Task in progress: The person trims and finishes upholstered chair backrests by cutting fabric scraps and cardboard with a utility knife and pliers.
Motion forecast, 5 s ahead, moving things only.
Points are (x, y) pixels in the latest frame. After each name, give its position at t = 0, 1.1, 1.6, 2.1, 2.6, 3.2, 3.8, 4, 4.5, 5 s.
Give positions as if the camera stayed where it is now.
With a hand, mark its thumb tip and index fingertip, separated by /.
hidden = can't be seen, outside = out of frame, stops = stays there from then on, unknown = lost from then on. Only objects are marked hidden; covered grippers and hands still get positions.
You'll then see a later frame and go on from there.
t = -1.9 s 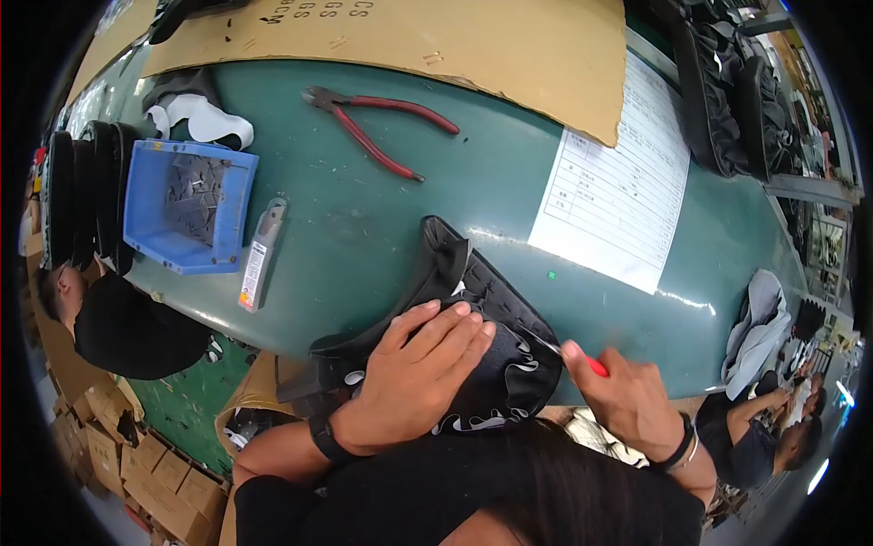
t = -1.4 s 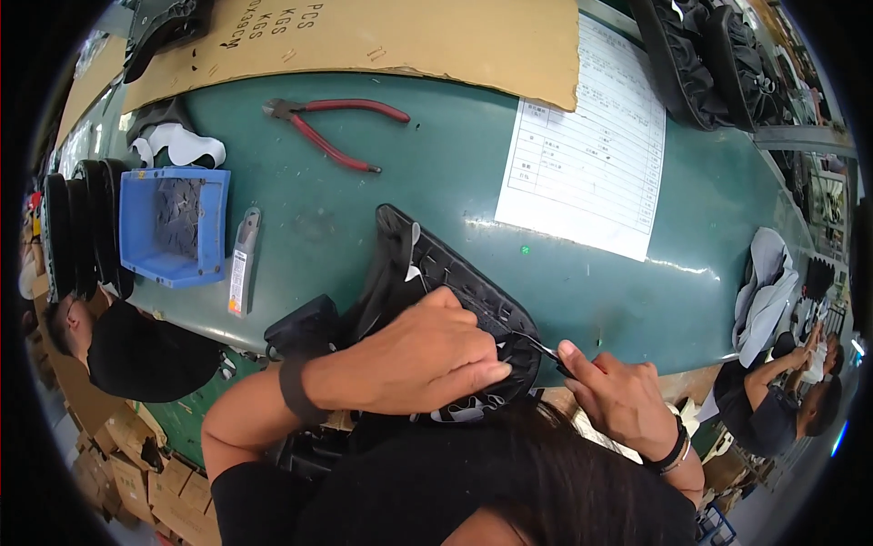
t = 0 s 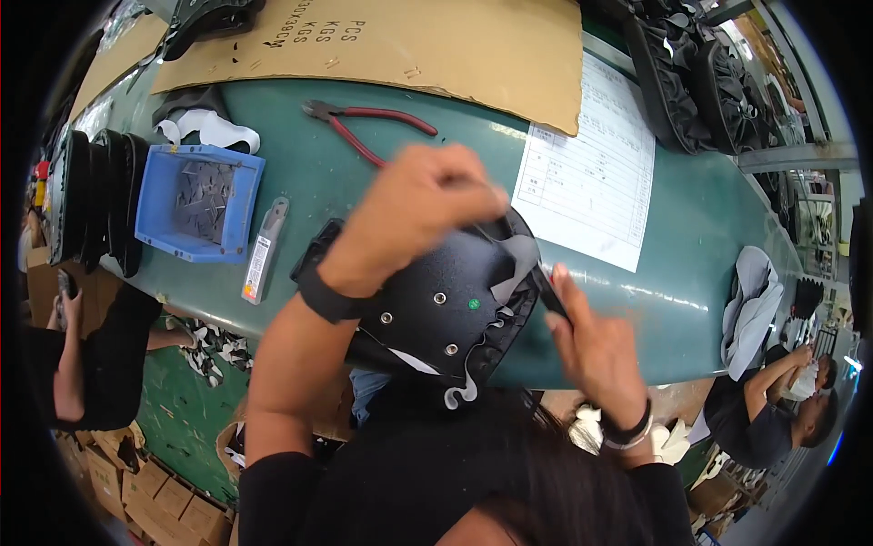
red utility knife: (551, 296) (553, 339) (562, 314) (555, 306) (538, 321) (537, 288) (547, 270) (517, 263) (549, 271) (515, 296)
black upholstered backrest: (443, 300) (437, 269) (426, 277) (424, 260) (423, 265) (417, 269) (403, 268) (402, 265) (409, 268) (419, 275)
black and white fabric strip: (511, 259) (507, 287) (520, 303) (384, 258) (465, 254) (381, 268) (368, 251) (414, 324) (381, 254) (327, 261)
left hand: (490, 203)/(478, 210) (514, 276)/(480, 276) (517, 310)/(497, 300) (533, 278)/(503, 280) (487, 199)/(465, 239) (499, 254)/(465, 269) (478, 226)/(442, 250) (466, 218)/(427, 240) (435, 299)/(417, 285) (475, 271)/(460, 270)
right hand: (550, 324)/(557, 267) (559, 361)/(549, 312) (568, 338)/(565, 285) (556, 332)/(559, 278) (528, 349)/(555, 293) (529, 311)/(549, 260) (524, 296)/(531, 244) (516, 293)/(518, 238) (541, 297)/(559, 248) (514, 325)/(521, 271)

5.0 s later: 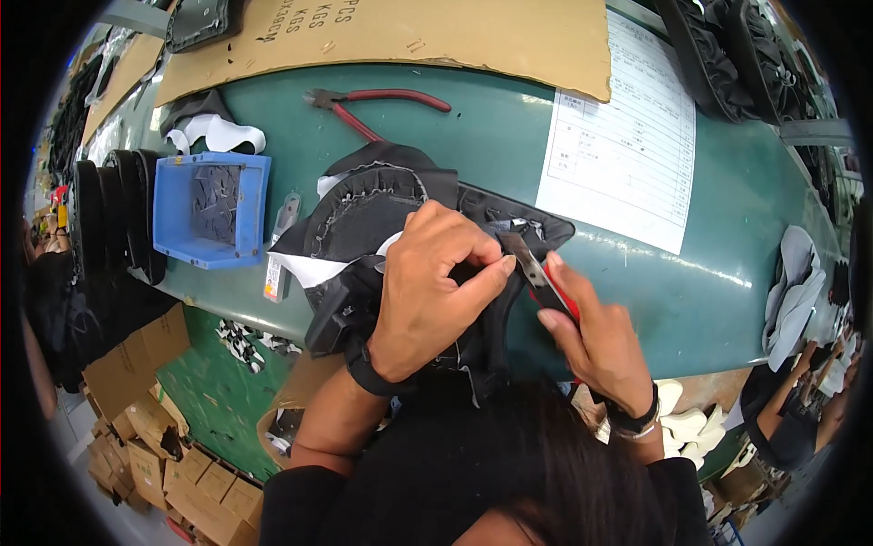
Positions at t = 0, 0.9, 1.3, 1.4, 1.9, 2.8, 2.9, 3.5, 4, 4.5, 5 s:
red utility knife: (546, 287) (525, 351) (553, 354) (573, 325) (580, 331) (566, 314) (589, 283) outside (693, 284) (589, 288) (621, 352)
black upholstered backrest: (436, 270) (430, 276) (414, 262) (413, 267) (449, 330) (459, 332) (460, 306) (241, 20) stops
black upholstered backrest: hidden hidden hidden hidden hidden hidden outside outside (500, 201) (472, 314) (478, 286)
black and white fabric strip: (341, 259) (335, 273) (438, 270) (439, 265) (396, 272) (321, 298) (309, 293) (320, 163) stops
black and white fabric strip: hidden hidden hidden hidden hidden hidden hidden hidden (399, 167) (424, 266) (428, 279)
left hand: (500, 262)/(483, 262) (480, 288)/(465, 279) (411, 229)/(403, 217) (391, 235)/(390, 226) (223, 270)/(244, 230) (389, 299)/(373, 275) (379, 263)/(383, 239) (421, 305)/(428, 266) (450, 217)/(455, 181) (486, 342)/(499, 305) (477, 389)/(470, 376)
right hand: (544, 318)/(552, 259) (526, 372)/(521, 320) (562, 379)/(550, 332) (589, 349)/(572, 302) (593, 360)/(581, 310) (566, 336)/(577, 297) (580, 290)/(588, 246) outside (671, 275)/(670, 240) (591, 319)/(585, 262) (633, 375)/(598, 340)

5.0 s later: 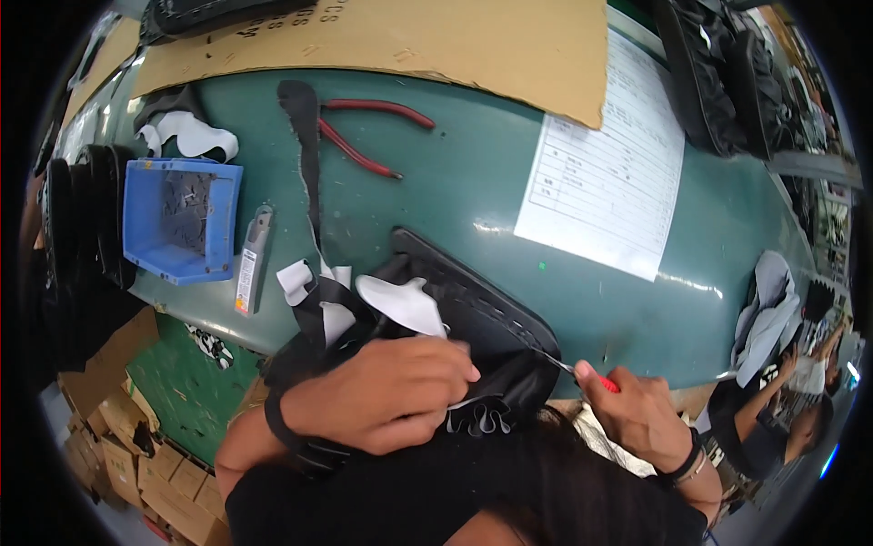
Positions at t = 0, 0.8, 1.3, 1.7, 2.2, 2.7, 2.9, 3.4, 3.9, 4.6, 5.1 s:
red utility knife: (592, 378) (565, 339) (568, 328) (553, 300) (551, 291) (548, 336) (552, 384) (543, 392) (574, 329) (547, 307) (552, 389)
black upholstered backrest: (464, 334) (452, 352) (447, 349) (419, 328) (391, 329) (413, 333) (428, 389) (426, 340) (442, 328) (448, 319) (453, 333)
black and white fabric strip: (406, 306) (479, 390) (441, 319) (471, 336) (443, 259) (476, 341) (465, 310) (504, 376) (527, 302) (504, 329) (448, 314)
left hand: (453, 416)/(447, 404) (521, 334)/(488, 331) (397, 288)/(364, 299) (490, 313)/(470, 272) (489, 240)/(483, 239) (484, 332)/(463, 316) (459, 312)/(439, 312) (511, 358)/(482, 350) (521, 300)/(500, 289) (504, 274)/(483, 266) (476, 251)/(436, 263)
right hand: (603, 399)/(571, 367) (584, 374)/(578, 323) (576, 359)/(576, 308) (571, 329)/(554, 275) (556, 325)/(554, 259) (553, 366)/(549, 314) (557, 401)/(557, 354) (544, 408)/(548, 363) (576, 358)/(576, 310) (540, 332)/(559, 282) (549, 404)/(535, 359)

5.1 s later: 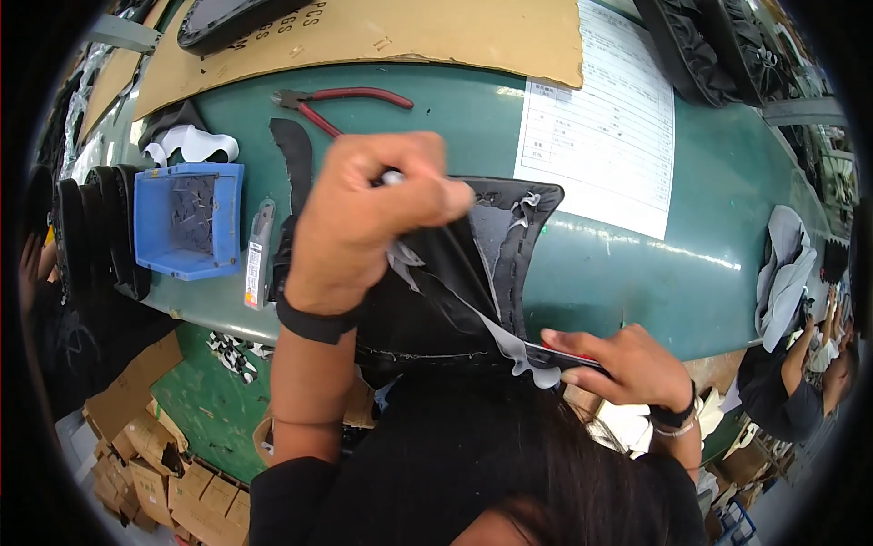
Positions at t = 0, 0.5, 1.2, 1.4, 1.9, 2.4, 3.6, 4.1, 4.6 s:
red utility knife: (570, 359) (577, 314) (551, 327) (534, 345) (568, 246) (516, 257) outside outside (639, 239)
black upholstered backrest: (436, 273) (416, 290) (454, 297) (423, 276) (419, 282) (407, 289) (191, 39) (166, 53) (166, 53)
black upholstered backrest: hidden hidden hidden hidden hidden hidden outside outside (463, 309)
black and white fabric strip: (443, 273) (501, 326) (394, 280) (430, 270) (436, 333) (455, 300) (330, 83) (346, 112) (346, 112)
left hand: (464, 205)/(426, 222) (475, 329)/(446, 339) (257, 329)/(267, 310) (387, 302)/(362, 305) (463, 230)/(425, 229) (460, 275)/(444, 270) (319, 125)/(350, 126) (374, 126)/(403, 118) (406, 311)/(426, 246)
right hand: (569, 376)/(550, 328) (610, 337)/(579, 295) (544, 360)/(565, 307) (538, 365)/(557, 307) (559, 279)/(568, 211) (533, 299)/(514, 224) outside outside (613, 273)/(622, 229)

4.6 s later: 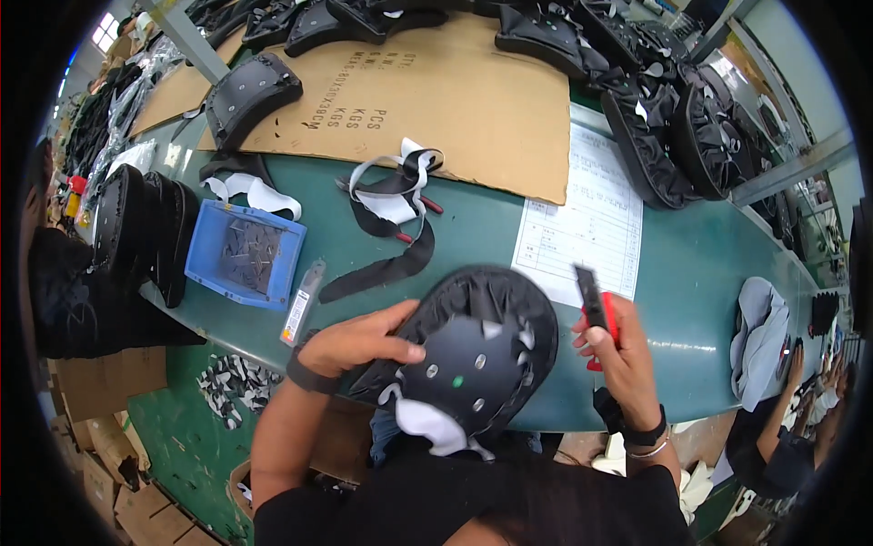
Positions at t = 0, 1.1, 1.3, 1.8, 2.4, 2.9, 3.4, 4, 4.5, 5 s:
red utility knife: (596, 314) (565, 350) (525, 340) (594, 378) (584, 367) (578, 404) (567, 396) (560, 352) (550, 369) (567, 403)
black upholstered backrest: (464, 358) (480, 370) (468, 366) (477, 365) (484, 368) (487, 365) (480, 356) (468, 325) (469, 314) (486, 329)
black and white fabric strip: (434, 423) (530, 393) (521, 394) (526, 386) (526, 394) (530, 381) (525, 348) (513, 313) (486, 297) (506, 350)
left hand: (423, 355)/(439, 317) (477, 407)/(488, 367) (482, 405)/(485, 369) (471, 389)/(491, 355) (521, 376)/(505, 374) (530, 392)/(511, 384) (535, 347)/(514, 345) (511, 311)/(490, 310) (498, 252)/(485, 262) (524, 311)/(517, 321)
right hand: (576, 339)/(584, 308) (564, 371)/(559, 334) (543, 354)/(502, 327) (608, 393)/(570, 372) (599, 382)/(563, 358) (583, 428)/(581, 386) (569, 418)/(571, 375) (560, 372)/(565, 325) (548, 388)/(558, 342) (570, 423)/(568, 379)

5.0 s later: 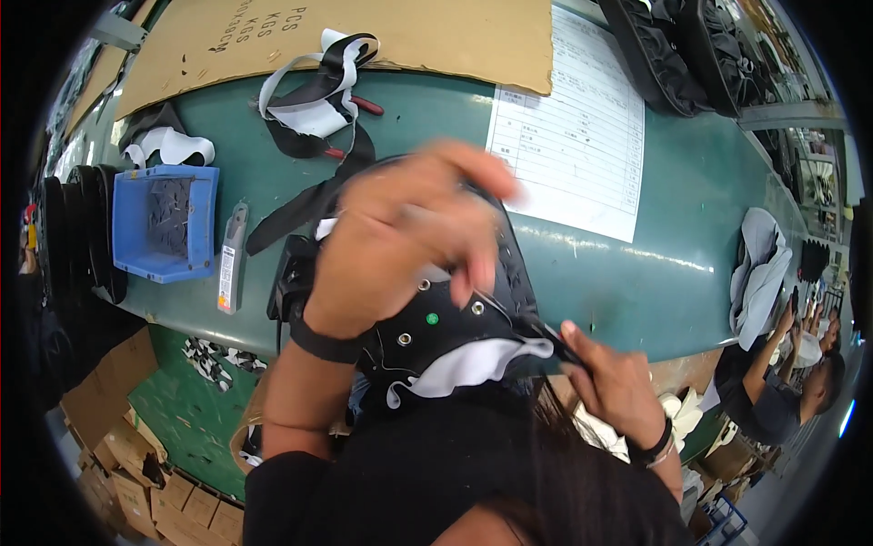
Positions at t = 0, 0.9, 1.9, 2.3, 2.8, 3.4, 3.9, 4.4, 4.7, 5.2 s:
red utility knife: (562, 348) (560, 285) (531, 293) (528, 323) (525, 351) (537, 274) (525, 283) (565, 292) (547, 298) (552, 259)
black upholstered backrest: (436, 293) (418, 283) (422, 269) (406, 263) (382, 268) (375, 289) (399, 289) (413, 297) (412, 297) (425, 300)
black and white fabric strip: (477, 307) (499, 277) (488, 258) (429, 277) (364, 225) (430, 281) (420, 326) (410, 288) (419, 277) (344, 354)
left hand: (500, 247)/(491, 259) (513, 239)/(504, 225) (523, 183)/(480, 211) (489, 219)/(456, 229) (464, 299)/(429, 294) (426, 309)/(389, 299) (451, 238)/(419, 229) (479, 355)/(435, 359) (461, 366)/(411, 360) (327, 299)/(308, 267)
right hand: (566, 370)/(563, 319) (561, 309)/(560, 255) (523, 310)/(532, 255) (531, 346)/(513, 296) (527, 378)/(531, 322) (559, 305)/(539, 250) (528, 318)/(533, 253) (557, 314)/(551, 258) (551, 326)/(534, 277) (532, 281)/(544, 255)

